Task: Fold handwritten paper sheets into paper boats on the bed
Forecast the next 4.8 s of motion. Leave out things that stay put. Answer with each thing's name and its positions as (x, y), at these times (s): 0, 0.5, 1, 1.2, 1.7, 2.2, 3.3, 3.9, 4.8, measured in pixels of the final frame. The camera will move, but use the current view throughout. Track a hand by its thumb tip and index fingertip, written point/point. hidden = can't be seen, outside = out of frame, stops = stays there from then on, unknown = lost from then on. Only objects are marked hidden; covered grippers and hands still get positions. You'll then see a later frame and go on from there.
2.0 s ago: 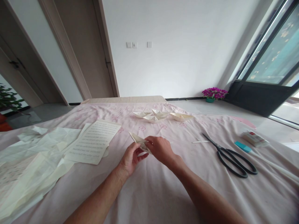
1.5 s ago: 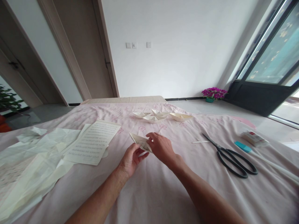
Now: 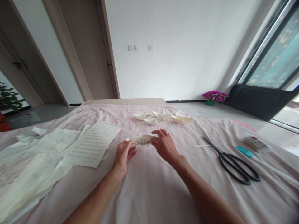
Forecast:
cream paper boat: (142, 140) (144, 143) (147, 138) (143, 139) (140, 141) (138, 139) (138, 142) (138, 144) (139, 139)
left hand: (133, 140)/(130, 140) (135, 148)/(136, 142) (138, 144)/(132, 132) (140, 143)/(132, 132) (140, 144)/(136, 136) (140, 148)/(140, 139) (141, 147)/(142, 141) (140, 145)/(141, 139) (140, 146)/(137, 137)
right hand: (153, 143)/(150, 143) (157, 146)/(154, 144) (155, 138)/(155, 143) (151, 140)/(151, 145) (142, 148)/(142, 137) (146, 149)/(142, 137) (147, 150)/(143, 149) (145, 146)/(142, 142) (145, 143)/(145, 144)

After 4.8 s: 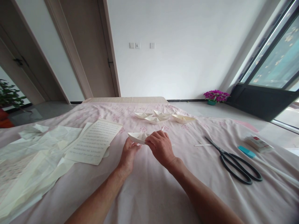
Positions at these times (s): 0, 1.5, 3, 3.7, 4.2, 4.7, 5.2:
cream paper boat: (141, 137) (142, 147) (144, 149) (143, 147) (143, 145) (142, 146) (143, 154)
left hand: (141, 144)/(139, 135) (137, 146)/(139, 143) (142, 148)/(141, 150) (139, 147)/(141, 146) (140, 147)/(142, 148) (139, 139)/(140, 145) (139, 141)/(137, 141)
right hand: (146, 141)/(147, 143) (149, 149)/(145, 147) (148, 146)/(147, 147) (150, 153)/(146, 151) (146, 150)/(145, 149) (150, 149)/(148, 146) (158, 152)/(150, 148)

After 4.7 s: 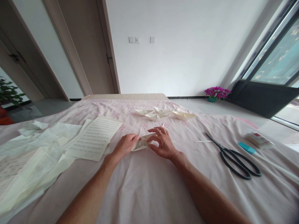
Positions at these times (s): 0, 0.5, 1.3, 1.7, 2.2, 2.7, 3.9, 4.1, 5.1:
cream paper boat: (143, 143) (144, 150) (147, 134) (146, 134) (143, 135) (142, 133) (142, 134) (141, 134) (139, 136)
left hand: (140, 136)/(140, 142) (139, 138)/(138, 137) (129, 125)/(140, 127) (146, 137)/(142, 124) (141, 139)/(138, 128) (142, 139)/(134, 126) (141, 140)/(135, 126) (141, 137)/(138, 128) (136, 134)/(137, 131)
right hand: (150, 146)/(148, 143) (159, 149)/(150, 145) (153, 134)/(153, 138) (151, 134)/(150, 135) (146, 143)/(146, 132) (147, 143)/(145, 129) (147, 140)/(148, 127) (143, 144)/(145, 131) (143, 144)/(143, 138)

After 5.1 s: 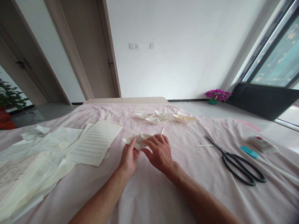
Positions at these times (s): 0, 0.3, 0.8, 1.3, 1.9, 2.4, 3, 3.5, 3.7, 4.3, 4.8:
cream paper boat: (139, 141) (139, 144) (138, 146) (138, 145) (136, 144) (136, 144) (140, 148) (140, 149) (140, 149) (140, 150) (145, 149)
left hand: (136, 138)/(137, 136) (137, 139)/(138, 136) (142, 142)/(140, 139) (143, 145)/(140, 140) (139, 144)/(137, 138) (140, 147)/(138, 137) (142, 149)/(138, 139) (143, 146)/(140, 141) (146, 148)/(142, 140) (143, 150)/(140, 142) (142, 139)/(143, 140)
right hand: (143, 148)/(143, 142) (145, 144)/(145, 139) (143, 147)/(146, 150) (141, 149)/(144, 152) (142, 151)/(140, 150) (143, 152)/(140, 148) (145, 144)/(145, 145) (145, 145)/(145, 147) (147, 145)/(146, 147) (146, 149)/(145, 152) (151, 147)/(147, 145)

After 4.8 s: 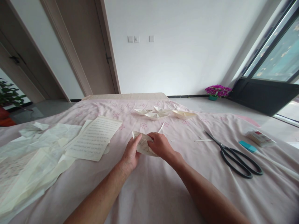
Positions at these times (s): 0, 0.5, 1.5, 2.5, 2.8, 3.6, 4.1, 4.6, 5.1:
cream paper boat: (144, 144) (141, 147) (137, 143) (144, 141) (145, 140) (143, 142) (142, 142) (143, 144) (145, 142)
left hand: (141, 135)/(143, 136) (138, 133)/(142, 135) (134, 136)/(135, 135) (133, 131)/(133, 130) (138, 138)/(137, 133) (139, 144)/(138, 144) (138, 143)/(138, 146) (139, 144)/(138, 147) (138, 144)/(137, 144)
right hand: (151, 142)/(146, 140) (145, 142)/(142, 140) (144, 150)/(139, 146) (157, 140)/(152, 136) (157, 136)/(154, 134) (147, 145)/(147, 146) (147, 144)/(147, 146) (148, 147)/(147, 149) (150, 147)/(150, 139)

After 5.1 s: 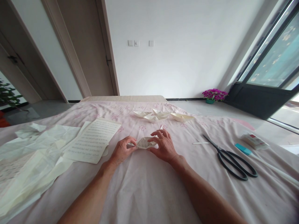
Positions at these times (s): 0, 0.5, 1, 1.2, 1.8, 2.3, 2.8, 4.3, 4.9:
cream paper boat: (144, 144) (144, 143) (143, 143) (143, 143) (143, 143) (143, 144) (141, 152) (144, 137) (144, 140)
left hand: (137, 147)/(136, 146) (137, 146)/(136, 146) (136, 146)/(135, 145) (136, 146)/(135, 145) (136, 147)/(136, 143) (139, 148)/(143, 145) (135, 137)/(139, 142) (142, 138)/(140, 141) (140, 137)/(141, 142)
right hand: (149, 150)/(149, 141) (150, 148)/(150, 144) (151, 146)/(152, 147) (150, 145)/(152, 147) (148, 148)/(148, 142) (147, 147)/(147, 146) (148, 145)/(146, 147) (153, 142)/(148, 138) (146, 142)/(149, 149)

